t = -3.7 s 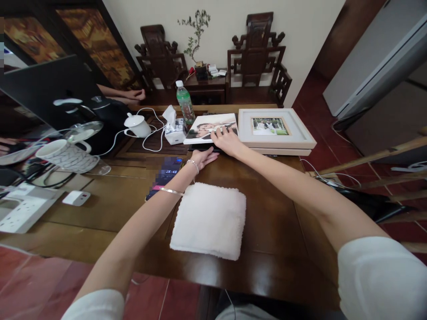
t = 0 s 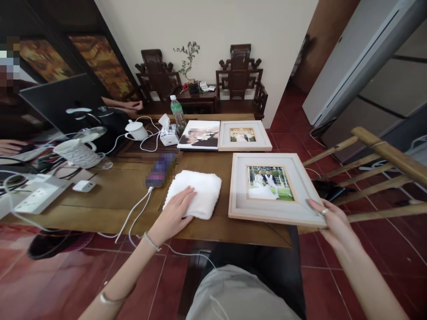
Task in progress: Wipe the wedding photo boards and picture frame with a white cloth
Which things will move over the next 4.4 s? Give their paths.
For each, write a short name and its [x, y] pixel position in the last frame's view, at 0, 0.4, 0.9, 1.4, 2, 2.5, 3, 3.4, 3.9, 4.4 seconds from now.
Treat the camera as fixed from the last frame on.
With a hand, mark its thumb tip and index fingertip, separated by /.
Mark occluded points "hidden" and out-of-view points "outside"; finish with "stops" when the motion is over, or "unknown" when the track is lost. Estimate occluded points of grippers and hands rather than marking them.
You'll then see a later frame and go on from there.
white folded cloth: [193, 193] [193, 184] [190, 179] [204, 168] [204, 168] [203, 165] [200, 188] [202, 158] [196, 197] [204, 159]
picture frame with green garden wedding photo: [266, 175] [255, 184] [246, 180] [229, 181] stops
left hand: [192, 213]/[198, 194] [184, 200]/[192, 195] [192, 189]/[200, 185] [205, 177]/[211, 176] [208, 182]/[214, 177] [208, 178]/[215, 173] [205, 204]/[215, 195] [209, 171]/[213, 166] [203, 214]/[210, 206] [216, 167]/[218, 163]

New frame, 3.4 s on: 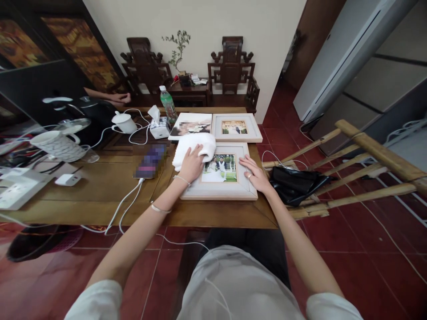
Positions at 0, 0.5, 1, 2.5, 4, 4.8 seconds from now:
white folded cloth: [194, 149] [189, 187] [197, 150] [185, 184] [190, 151] [195, 177]
left hand: [202, 161]/[205, 157] [196, 201]/[203, 195] [209, 157]/[210, 154] [188, 199]/[198, 195] [193, 164]/[203, 158] [197, 192]/[210, 186]

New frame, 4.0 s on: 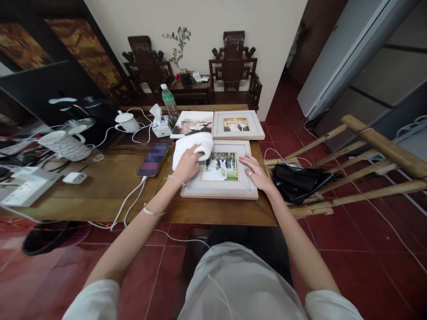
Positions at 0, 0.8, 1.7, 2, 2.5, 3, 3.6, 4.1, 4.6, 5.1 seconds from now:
white folded cloth: [192, 149] [197, 175] [204, 181] [207, 170] [211, 154] [213, 176] [217, 161] [216, 171] [224, 164] [218, 178]
left hand: [195, 162]/[205, 156] [199, 189]/[212, 183] [208, 195]/[224, 193] [215, 182]/[226, 177] [220, 166]/[229, 164] [221, 192]/[233, 187] [226, 175]/[236, 172] [225, 185]/[236, 180] [234, 179]/[244, 177] [224, 191]/[235, 188]
right hand: [246, 170]/[238, 161] [247, 171]/[238, 160] [247, 170]/[239, 159] [247, 170]/[239, 159] [247, 170]/[239, 159] [247, 170]/[239, 159] [246, 169]/[239, 155] [245, 167]/[240, 154] [250, 160]/[243, 152] [242, 166]/[236, 159]

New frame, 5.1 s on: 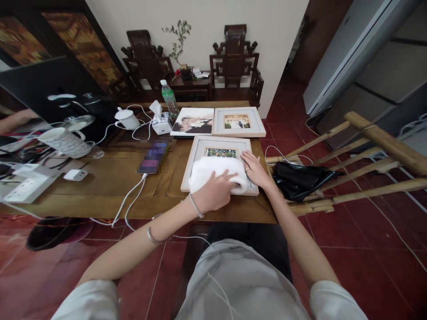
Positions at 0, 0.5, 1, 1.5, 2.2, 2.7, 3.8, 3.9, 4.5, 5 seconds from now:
white folded cloth: [218, 175] [230, 142] [196, 143] [189, 166] [192, 149] [188, 176] [188, 168] [187, 158] [227, 142] [187, 143]
left hand: [225, 189]/[236, 186] [240, 148]/[245, 149] [206, 153]/[212, 151] [193, 183]/[205, 180] [199, 161]/[208, 156] [192, 191]/[204, 187] [189, 181]/[202, 177] [191, 169]/[202, 165] [234, 150]/[241, 150] [195, 151]/[203, 152]

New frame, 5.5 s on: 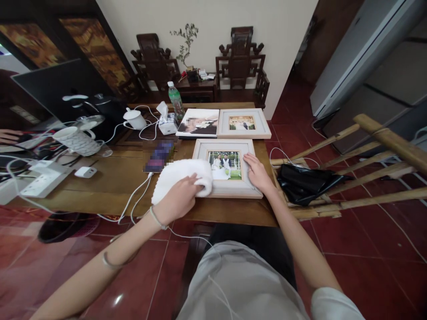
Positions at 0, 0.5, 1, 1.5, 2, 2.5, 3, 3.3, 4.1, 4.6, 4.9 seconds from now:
white folded cloth: [183, 180] [212, 177] [209, 175] [191, 154] [201, 153] [199, 169] [203, 154] [200, 170] [207, 146] [206, 175] [207, 147]
left hand: [188, 193]/[202, 192] [217, 193]/[232, 190] [214, 192]/[224, 191] [194, 166]/[202, 164] [205, 165]/[214, 163] [204, 183]/[214, 179] [209, 166]/[217, 162] [206, 185]/[216, 182] [213, 157]/[221, 154] [214, 189]/[223, 185] [217, 159]/[225, 153]

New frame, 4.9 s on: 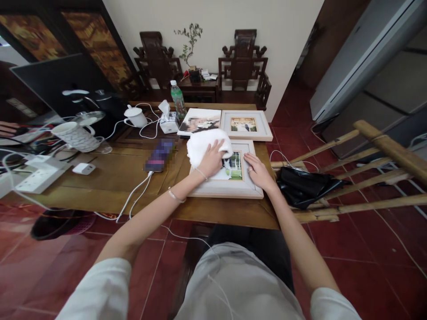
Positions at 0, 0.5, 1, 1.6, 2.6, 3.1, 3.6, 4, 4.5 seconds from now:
white folded cloth: [209, 148] [217, 175] [219, 152] [228, 165] [233, 144] [193, 143] [184, 177] [205, 162] [211, 181]
left hand: [218, 160]/[226, 154] [228, 189]/[235, 188] [227, 166]/[236, 162] [235, 178]/[244, 180] [236, 154]/[246, 155] [196, 153]/[206, 153] [180, 193]/[200, 190] [207, 178]/[221, 173] [217, 198]/[228, 196]
right hand: [250, 169]/[240, 157] [250, 168]/[241, 156] [250, 168]/[241, 156] [251, 159]/[245, 151] [250, 171]/[238, 158] stops

